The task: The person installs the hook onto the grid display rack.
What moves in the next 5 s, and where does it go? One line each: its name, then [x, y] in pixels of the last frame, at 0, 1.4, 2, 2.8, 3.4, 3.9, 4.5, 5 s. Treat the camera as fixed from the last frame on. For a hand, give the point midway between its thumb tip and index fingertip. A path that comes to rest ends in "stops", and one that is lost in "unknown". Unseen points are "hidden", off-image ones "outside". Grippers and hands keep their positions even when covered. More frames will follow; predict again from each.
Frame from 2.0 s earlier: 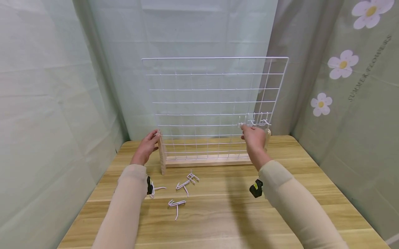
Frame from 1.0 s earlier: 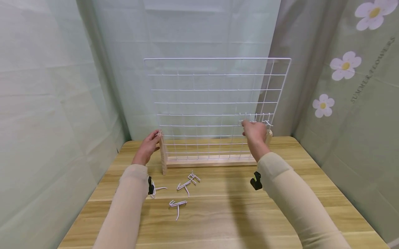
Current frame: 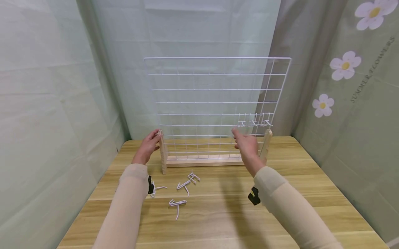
white metal hook: [193, 178] [193, 178] [193, 178] [192, 178] [192, 178] [198, 178] [198, 178] [203, 181]
right hand: [227, 133] [202, 165] [191, 176] [186, 176] [185, 172] [192, 172] [192, 173] [196, 176]

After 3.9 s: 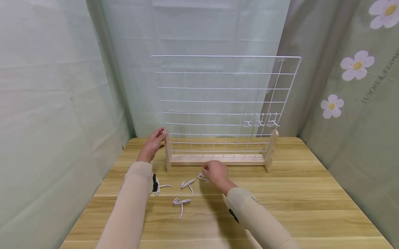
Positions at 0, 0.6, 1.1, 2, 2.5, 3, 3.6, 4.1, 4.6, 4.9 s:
white metal hook: [202, 177] [202, 178] [207, 180] [207, 181] [209, 180] [211, 172] [214, 159] [220, 144] [228, 132] [233, 124]
right hand: [196, 171] [196, 172] [200, 175] [205, 180] [208, 179] [211, 174] [210, 161] [216, 148] [224, 135] [229, 128]

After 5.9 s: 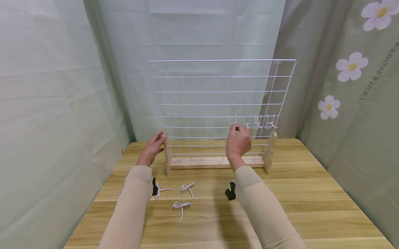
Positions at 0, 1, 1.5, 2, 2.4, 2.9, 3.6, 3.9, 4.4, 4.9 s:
right hand: [228, 125] [224, 132] [220, 138] [212, 146] [206, 156] [196, 170] [186, 188] [183, 198] [177, 212] [176, 216]

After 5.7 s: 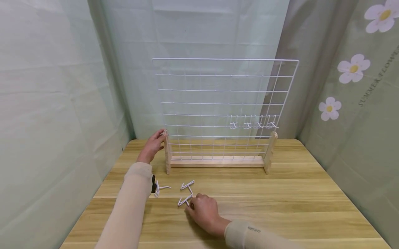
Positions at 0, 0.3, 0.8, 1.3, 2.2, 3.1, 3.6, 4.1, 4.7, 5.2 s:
white metal hook: [185, 201] [185, 201] [185, 202] [186, 197] [199, 170] [216, 139] [219, 125] stops
right hand: [183, 209] [183, 210] [185, 207] [186, 201] [196, 176] [210, 145] [213, 132] [216, 126] [214, 127] [210, 134]

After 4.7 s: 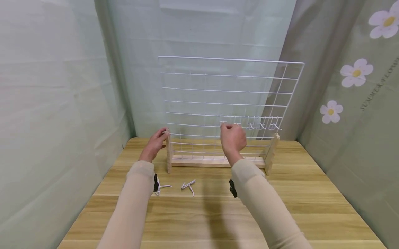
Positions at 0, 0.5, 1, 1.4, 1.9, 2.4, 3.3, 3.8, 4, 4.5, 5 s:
right hand: [218, 127] [213, 133] [206, 146] [200, 156] [193, 168] [187, 184] [189, 192] [192, 190] [191, 191] [191, 190] [193, 188]

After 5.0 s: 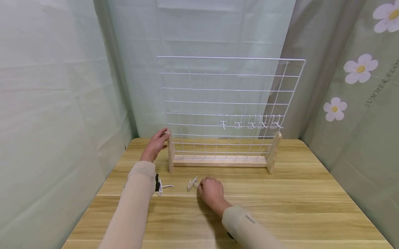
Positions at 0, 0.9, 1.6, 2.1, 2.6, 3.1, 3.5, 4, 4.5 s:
white metal hook: [193, 183] [200, 177] [205, 164] [206, 157] [206, 145] [210, 127] [210, 120] stops
right hand: [194, 188] [196, 184] [201, 175] [200, 163] [201, 151] [204, 134] [205, 128] stops

